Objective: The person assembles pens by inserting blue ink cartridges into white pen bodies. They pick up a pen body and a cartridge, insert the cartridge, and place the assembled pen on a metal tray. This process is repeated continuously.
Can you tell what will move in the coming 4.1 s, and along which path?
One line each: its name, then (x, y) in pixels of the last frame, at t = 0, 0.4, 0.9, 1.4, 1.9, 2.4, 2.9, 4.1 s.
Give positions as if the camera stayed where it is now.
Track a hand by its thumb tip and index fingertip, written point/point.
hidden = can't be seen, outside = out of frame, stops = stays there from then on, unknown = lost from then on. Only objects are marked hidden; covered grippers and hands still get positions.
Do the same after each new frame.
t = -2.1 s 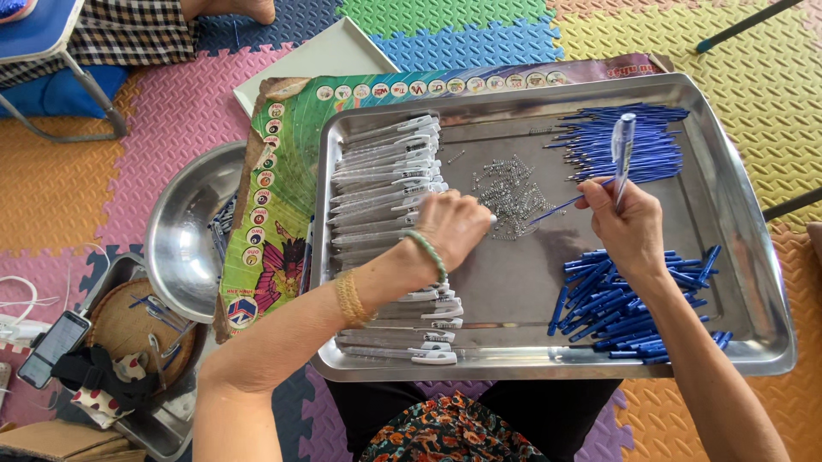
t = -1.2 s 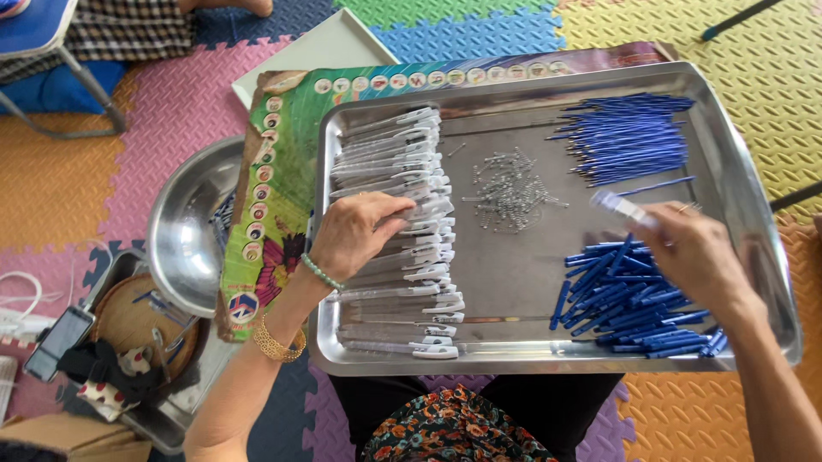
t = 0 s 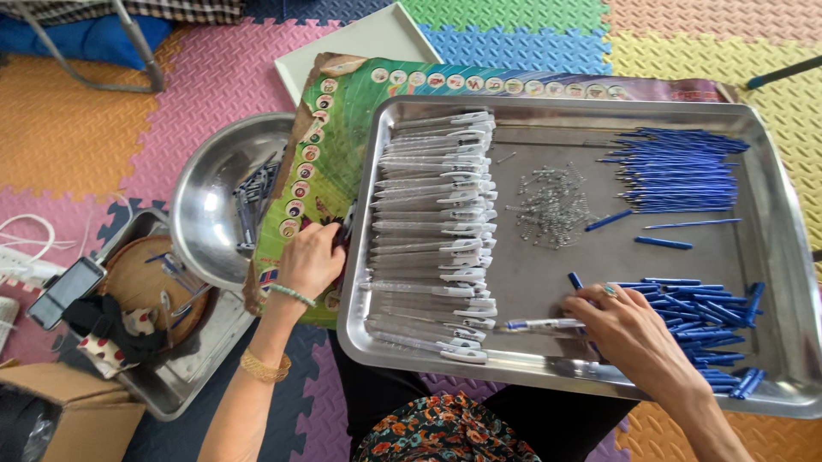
clear pen with blue top: (550, 325) (600, 235) (755, 247) (621, 274) (634, 278) (536, 366) (612, 283) (691, 210)
white pen body: (344, 228) (335, 227) (407, 236) (496, 267) (506, 269) (508, 267) (506, 295) (505, 309)
blue pen plunger tube: hidden (344, 201) (403, 171) (517, 212) (526, 214) (528, 207) hidden hidden
left hand: (337, 246)/(338, 231) (329, 249)/(328, 231) (410, 245)/(417, 215) (506, 280)/(512, 243) (517, 285)/(523, 246) (514, 278)/(521, 246) (517, 306)/(537, 277) (522, 317)/(550, 262)
right hand: (591, 326)/(562, 305) (631, 249)/(621, 229) (676, 269)/(654, 269) (530, 264)/(534, 256) (537, 261)/(542, 259) (518, 290)/(515, 281) (566, 252)/(545, 240) (643, 224)/(612, 222)

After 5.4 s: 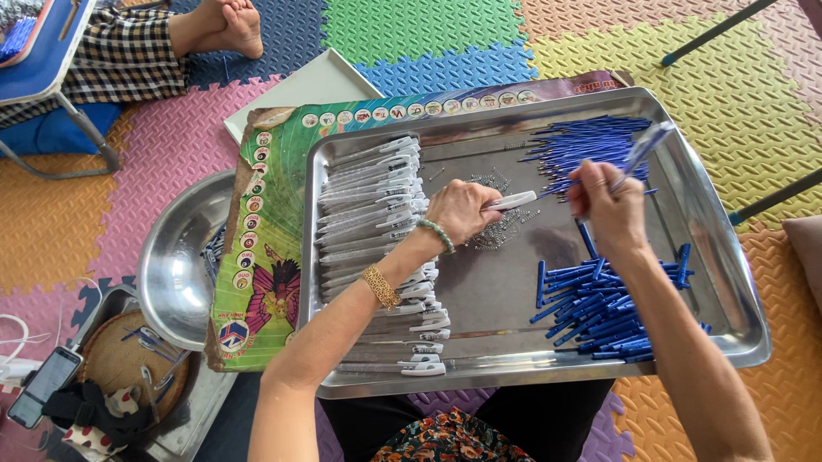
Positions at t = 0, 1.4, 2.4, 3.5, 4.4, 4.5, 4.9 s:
clear pen with blue top: (638, 157) (655, 234) (643, 246) (636, 245) (633, 244) (636, 245) (494, 317)
white pen body: hidden hidden hidden (291, 254) (281, 246) (282, 241) (360, 273)
left hand: (499, 215)/(498, 213) (308, 299)/(307, 263) (320, 350)/(310, 273) (296, 268)/(285, 236) (294, 267)/(297, 258) (278, 260)/(284, 255) (341, 291)/(340, 272)
right hand: (592, 160)/(575, 175) (601, 237)/(586, 239) (602, 241)/(594, 243) (597, 247)/(593, 245) (595, 246)/(589, 245) (598, 244)/(590, 244) (475, 278)/(458, 247)

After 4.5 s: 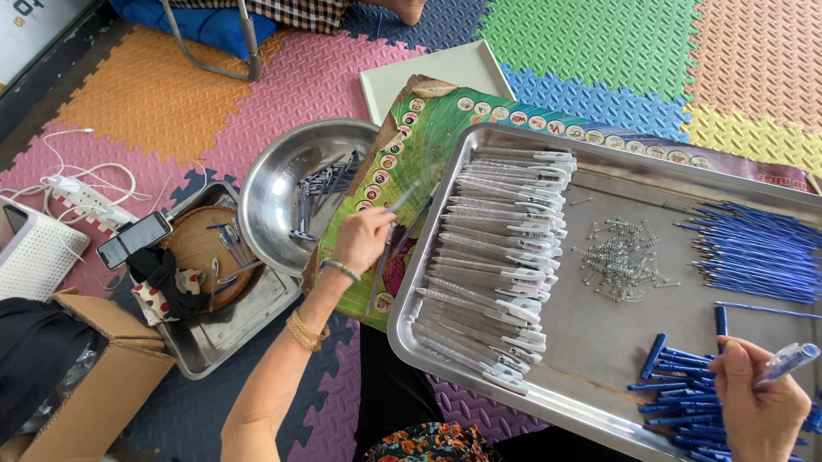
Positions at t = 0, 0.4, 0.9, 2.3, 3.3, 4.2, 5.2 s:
clear pen with blue top: (783, 366) (617, 373) (595, 343) (679, 405) (733, 248) (688, 296) outside
white pen body: (398, 205) (492, 271) (527, 290) (540, 327) (539, 375) (562, 359) (620, 255)
blue pen plunger tube: hidden hidden (490, 245) (573, 275) (628, 312) hidden hidden
thin blue ink cartridge: hidden hidden hidden hidden hidden (632, 320) (691, 267)
left hand: (388, 221)/(394, 218) (466, 280)/(475, 261) (534, 304)/(539, 257) (556, 336)/(567, 304) (556, 381)/(596, 321) (588, 365)/(627, 316) (632, 272)/(626, 259)
right hand: (734, 346)/(720, 341) (607, 325)/(607, 288) (570, 334)/(557, 348) (569, 334)/(576, 335) (673, 276)/(656, 301) (650, 320)/(628, 319) (752, 261)/(737, 265)

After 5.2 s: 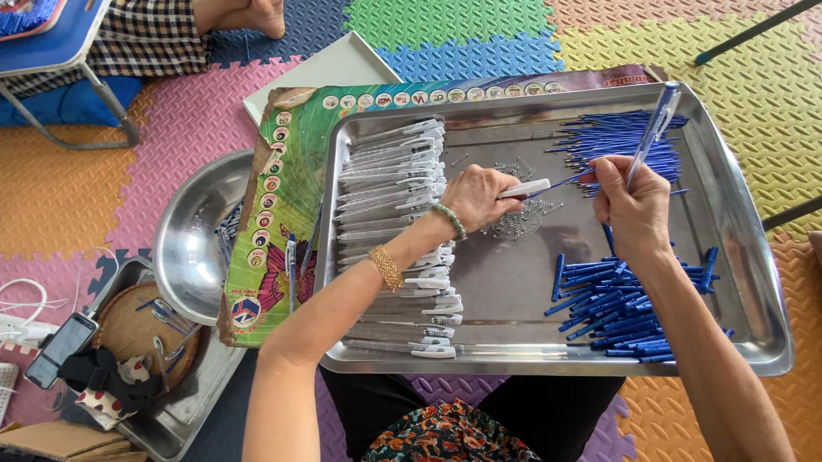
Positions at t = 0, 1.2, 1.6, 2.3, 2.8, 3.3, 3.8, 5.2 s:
clear pen with blue top: (651, 135) (697, 202) (656, 205) (528, 266) (520, 265) (526, 295) (532, 266) (538, 201)
white pen body: (292, 272) (292, 272) (295, 261) (372, 301) (406, 296) (417, 301) (427, 306) (476, 232)
blue pen plunger tube: (292, 237) hidden (307, 236) (387, 227) (427, 234) (437, 239) (465, 243) hidden
left hand: (521, 205)/(514, 196) (305, 239)/(291, 215) (298, 275)/(291, 271) (384, 285)/(395, 252) (414, 291)/(430, 259) (437, 298)/(440, 258) (445, 306)/(458, 269) (457, 227)/(478, 226)
right hand: (602, 161)/(594, 168) (654, 208)/(644, 206) (613, 227)/(602, 229) (447, 282)/(451, 272) (439, 279)/(447, 272) (440, 288)/(448, 284) (477, 247)/(466, 247) (510, 216)/(489, 224)

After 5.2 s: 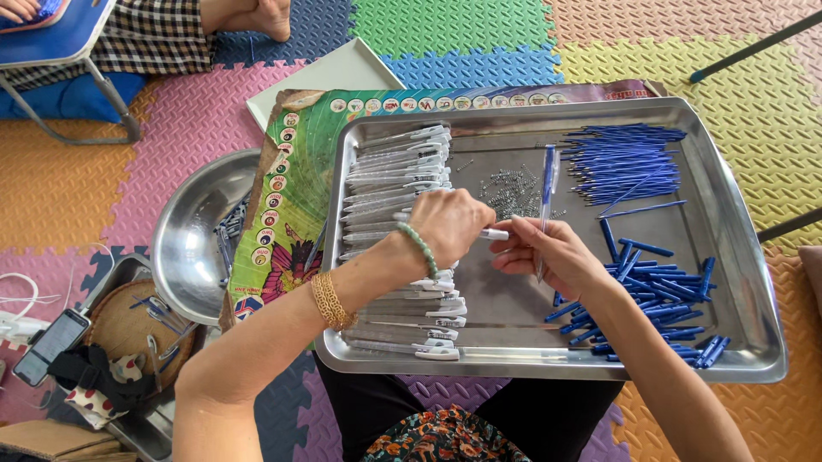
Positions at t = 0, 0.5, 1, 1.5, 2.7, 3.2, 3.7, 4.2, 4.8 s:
clear pen with blue top: (546, 205) (629, 176) (650, 183) (554, 227) (590, 243) (594, 240) (645, 249) (531, 236) (529, 242)
white pen body: (485, 234) (472, 203) (479, 205) (415, 278) hidden hidden hidden hidden hidden
white pen body: hidden hidden hidden hidden (318, 247) (322, 229) (284, 231) (392, 262) (403, 265)
blue pen plunger tube: hidden hidden hidden hidden hidden hidden (265, 175) (411, 205) (432, 207)
thin blue ink cartridge: hidden (536, 211) (586, 204) (626, 222) stops
left hand: (464, 229)/(485, 229) (444, 191)/(462, 200) (467, 204)/(461, 205) (411, 286)/(415, 271) (328, 265)/(319, 235) (328, 231)/(323, 221) (311, 257)/(310, 216) (420, 272)/(427, 243) (436, 275)/(437, 238)
right hand: (518, 219)/(497, 227) (584, 218)/(574, 215) (631, 207)/(624, 202) (584, 237)/(565, 222) (607, 257)/(600, 244) (609, 254)/(604, 241) (652, 220)/(617, 240) (444, 252)/(446, 238) (443, 251)/(448, 242)

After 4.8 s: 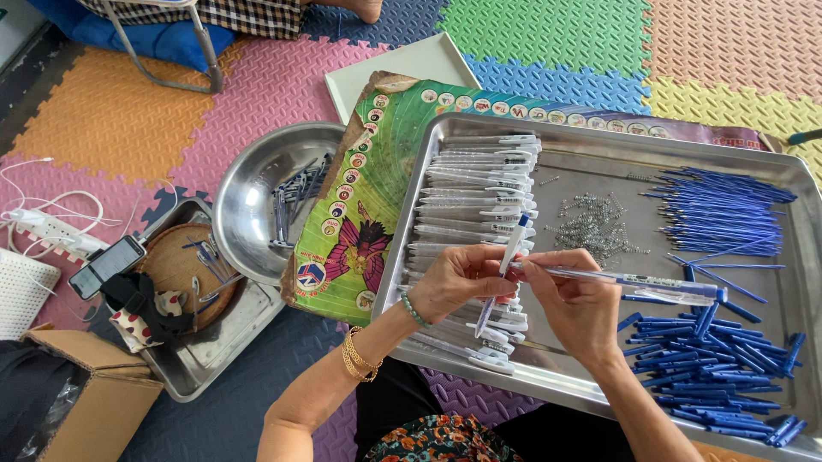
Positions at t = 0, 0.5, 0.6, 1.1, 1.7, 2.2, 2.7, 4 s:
clear pen with blue top: (629, 280) (668, 330) (674, 235) (614, 220) (594, 263) outside (726, 257) (811, 238)
white pen body: (502, 275) (509, 282) (515, 287) (531, 325) (527, 318) (519, 339) (538, 330) (494, 239)
blue pen plunger tube: (523, 221) (539, 222) (552, 235) hidden hidden (717, 300) hidden hidden
thin blue ink cartridge: hidden hidden hidden hidden hidden (606, 286) (632, 283) hidden
left hand: (513, 289)/(520, 253) (523, 292)/(528, 266) (529, 302)/(540, 270) (540, 339)/(564, 295) (535, 336)/(562, 293) (535, 349)/(574, 298) (555, 342)/(594, 293) (496, 264)/(509, 231)
right hand: (529, 268)/(537, 260) (565, 276)/(554, 286) (596, 249)/(573, 254) (581, 254)/(570, 283) (587, 275)/(600, 304) (760, 283)/(745, 336) (689, 289)/(659, 274) (791, 264)/(796, 289)

